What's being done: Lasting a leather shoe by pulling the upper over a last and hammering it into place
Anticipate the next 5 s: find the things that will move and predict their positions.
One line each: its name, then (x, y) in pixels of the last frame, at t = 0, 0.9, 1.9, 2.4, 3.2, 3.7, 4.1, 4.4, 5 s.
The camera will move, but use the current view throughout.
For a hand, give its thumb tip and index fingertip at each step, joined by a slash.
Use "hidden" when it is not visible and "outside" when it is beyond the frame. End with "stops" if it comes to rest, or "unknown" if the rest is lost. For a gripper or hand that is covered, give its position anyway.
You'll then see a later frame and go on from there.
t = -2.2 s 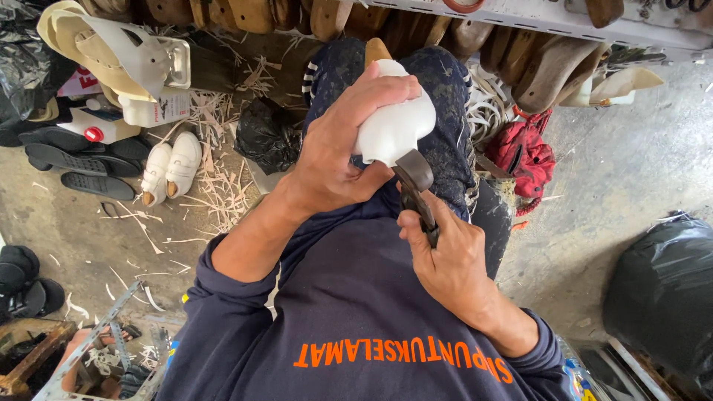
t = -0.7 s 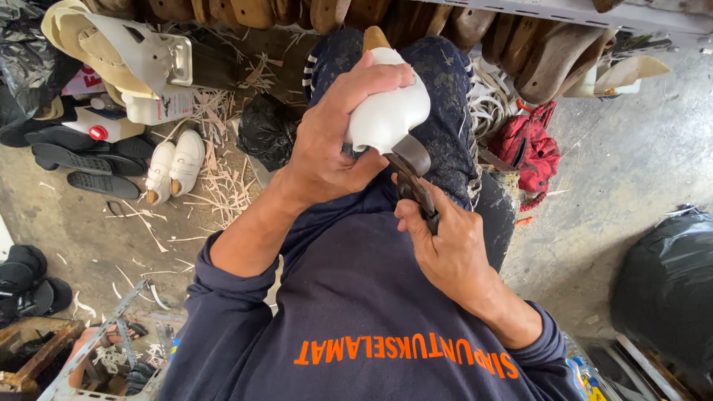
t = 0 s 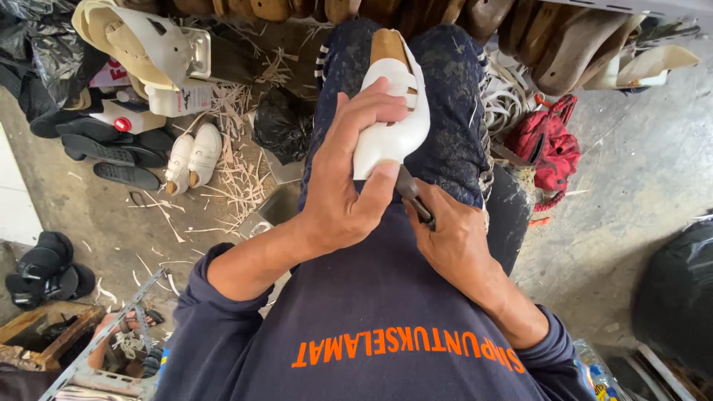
white leather shoe on wooden last: (392, 111) (382, 93) (389, 116) (373, 90) (365, 82) (372, 88) (373, 106) (368, 95) (373, 96)
metal lasting pincers: (412, 195) (413, 161) (410, 176) (391, 138) (389, 135) (396, 158) (393, 172) (387, 150) (382, 164)
left hand: (391, 161)/(401, 119) (371, 128)/(383, 77) (388, 158)/(395, 111) (347, 115)/(357, 65) (335, 108)/(344, 60) (356, 122)/(365, 73) (358, 143)/(363, 94) (343, 126)/(351, 74) (353, 132)/(360, 86)
right hand: (412, 202)/(409, 182) (425, 181)/(405, 138) (438, 201)/(421, 165) (412, 162)/(393, 134) (410, 158)/(388, 125) (420, 160)/(410, 146) (415, 186)/(404, 163) (402, 174)/(388, 147) (398, 168)/(395, 158)

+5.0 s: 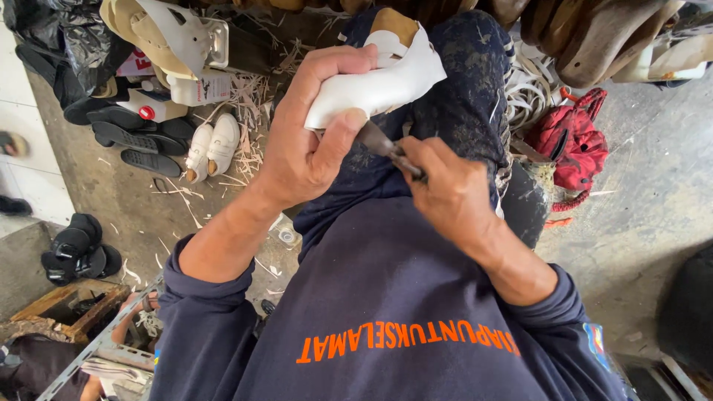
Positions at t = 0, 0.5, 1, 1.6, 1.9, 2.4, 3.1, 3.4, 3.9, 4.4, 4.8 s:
white leather shoe on wooden last: (377, 76) (361, 78) (398, 113) (397, 106) (396, 116) (398, 119) (377, 112) (381, 122) (355, 118) (364, 118) (364, 116)
metal lasting pincers: (392, 153) (436, 199) (460, 211) stops
cobbler's hammer with wooden handle: hidden hidden hidden (551, 101) (501, 110) (502, 83) (516, 129) (483, 99) (420, 113) (408, 122) (423, 107)
left hand: (354, 113)/(365, 65) (352, 109)/(334, 38) (407, 95)/(403, 40) (411, 112)/(404, 40) (405, 113)/(406, 45) (408, 117)/(404, 47) (377, 97)/(364, 25) (350, 101)/(338, 62) (349, 103)/(325, 66) (356, 99)/(334, 62) (354, 107)/(337, 65)
right hand: (407, 156)/(404, 145) (442, 226)/(439, 183) outside (502, 124)/(494, 137) (465, 135)/(487, 100) (470, 111)/(476, 107) (492, 145)/(486, 148) (456, 121)/(458, 114) (397, 132)/(412, 106) (387, 132)/(413, 109) (391, 127)/(413, 106)

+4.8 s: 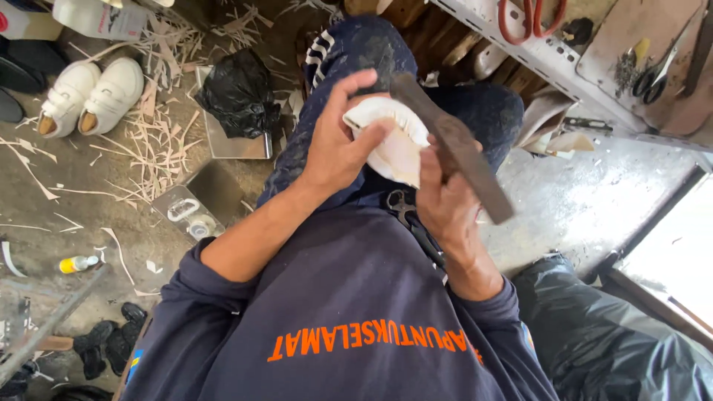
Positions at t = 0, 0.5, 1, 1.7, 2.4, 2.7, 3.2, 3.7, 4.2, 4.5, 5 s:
white leather shoe on wooden last: (390, 136) (394, 137) (385, 138) (397, 151) (416, 194) (419, 194) (438, 190) (458, 169) (462, 142) (457, 150) (489, 138)
metal lasting pincers: (412, 221) (412, 221) (412, 221) (412, 221) (412, 221) (412, 221) (412, 221) (412, 221) (417, 223) (479, 206) (474, 208)
cobbler's hammer with wooden handle: (451, 145) (458, 156) (428, 145) (515, 150) (553, 237) (573, 257) (629, 95) (626, 56) (634, 91) stops
left hand: (385, 125)/(372, 76) (399, 135)/(387, 95) (397, 131)/(386, 98) (410, 161)/(416, 115) (417, 215)/(444, 143) (427, 212)/(459, 141) (437, 221)/(470, 163) (446, 211)/(488, 198) (501, 123)/(498, 87) (470, 117)/(493, 83) (483, 168)/(525, 113)
right hand: (423, 156)/(435, 140) (429, 163)/(451, 149) (453, 170)/(458, 160) (478, 156)/(464, 155) (497, 221)/(482, 236) (493, 231)/(493, 213) (585, 101)/(582, 113) (591, 42)/(634, 8) (428, 235)/(431, 223) (461, 223)/(448, 212) (477, 238)/(463, 208)

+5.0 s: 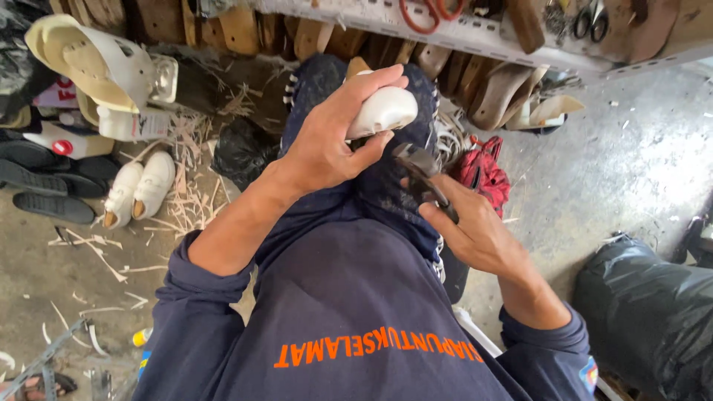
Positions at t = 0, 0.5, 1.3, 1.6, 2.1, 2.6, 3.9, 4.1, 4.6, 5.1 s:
white leather shoe on wooden last: (379, 106) (373, 104) (371, 101) (371, 106) (374, 111) (364, 104) (362, 96) (357, 86) (349, 80) (352, 80)
metal lasting pincers: (423, 182) (410, 160) (406, 181) (408, 174) (421, 184) (394, 170) (402, 173) (393, 160) (389, 156) (388, 152)
left hand: (389, 134)/(396, 74) (383, 136)/(387, 81) (383, 126)/(380, 74) (383, 133)/(383, 85) (381, 138)/(384, 92) (368, 130)/(372, 96) (366, 126)/(370, 74) (360, 123)/(368, 63) (360, 114)/(362, 55) (358, 115)/(366, 56)
right hand: (423, 205)/(408, 182) (423, 186)/(394, 183) (412, 212)/(389, 184) (418, 202)/(391, 177) (426, 210)/(418, 237) (393, 186)/(389, 177) (394, 204)/(384, 210) (387, 192)/(395, 162) (381, 179)/(386, 153) (382, 172)/(382, 146)

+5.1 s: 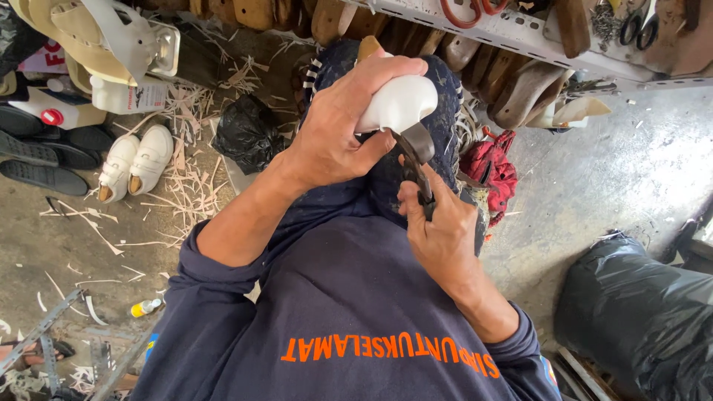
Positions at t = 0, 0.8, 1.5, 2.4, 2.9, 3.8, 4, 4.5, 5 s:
white leather shoe on wooden last: (394, 95) (391, 135) (370, 108) (380, 102) (398, 141) (360, 100) (361, 98) (385, 135) (358, 109)
metal lasting pincers: (417, 165) (414, 203) (405, 158) (412, 150) (429, 202) (398, 139) (393, 144) (405, 197) (388, 147)
left hand: (398, 134)/(411, 67) (394, 172)/(411, 128) (366, 128)/(383, 79) (375, 117)/(392, 71) (414, 180)/(427, 141) (354, 114)/(371, 69) (353, 111)/(373, 66) (391, 172)/(404, 133) (351, 125)/(366, 80)
right hand: (410, 186)/(410, 157) (410, 209)/(409, 197) (414, 181)/(405, 146) (440, 162)/(421, 144) (443, 206)/(441, 194) (418, 159)/(409, 138) (414, 151)/(406, 136) (416, 204)/(418, 194) (401, 170)/(388, 137)

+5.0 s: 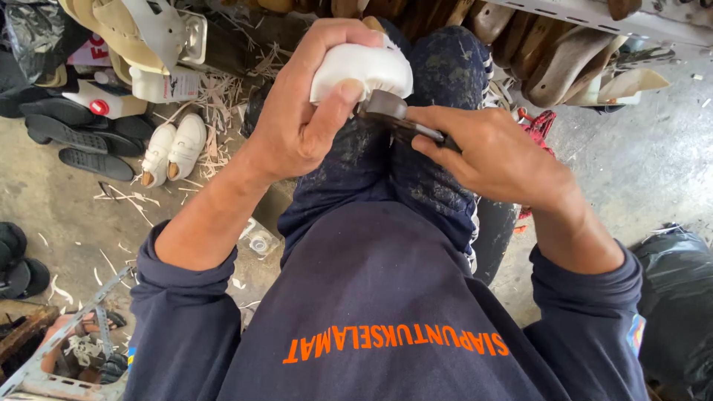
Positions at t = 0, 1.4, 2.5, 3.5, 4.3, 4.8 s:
white leather shoe on wooden last: (363, 71) (361, 70) (356, 51) (353, 89) (407, 63) (430, 68)
metal lasting pincers: (403, 120) (391, 129) (394, 99) (374, 157) (450, 204) (450, 204)
cobbler's hammer with wooden handle: (624, 8) (624, 8) (624, 8) (624, 8) outside (670, 152)
left hand: (353, 86)/(373, 40) (349, 89)/(365, 42) (337, 65)/(359, 22) (351, 121)/(363, 79) (433, 83)/outside (461, 86)/outside
right hand: (417, 144)/(404, 110) (403, 154)/(391, 123) (417, 129)/(398, 97) (373, 171)/(374, 175) outside (601, 159)/(674, 121)

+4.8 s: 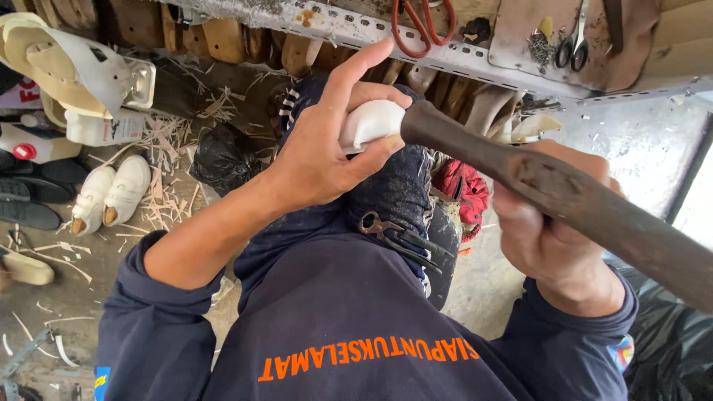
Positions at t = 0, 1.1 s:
cobbler's hammer with wooden handle: (551, 187) (511, 157)
right hand: (507, 194)/(550, 165) (460, 161)/(472, 124)

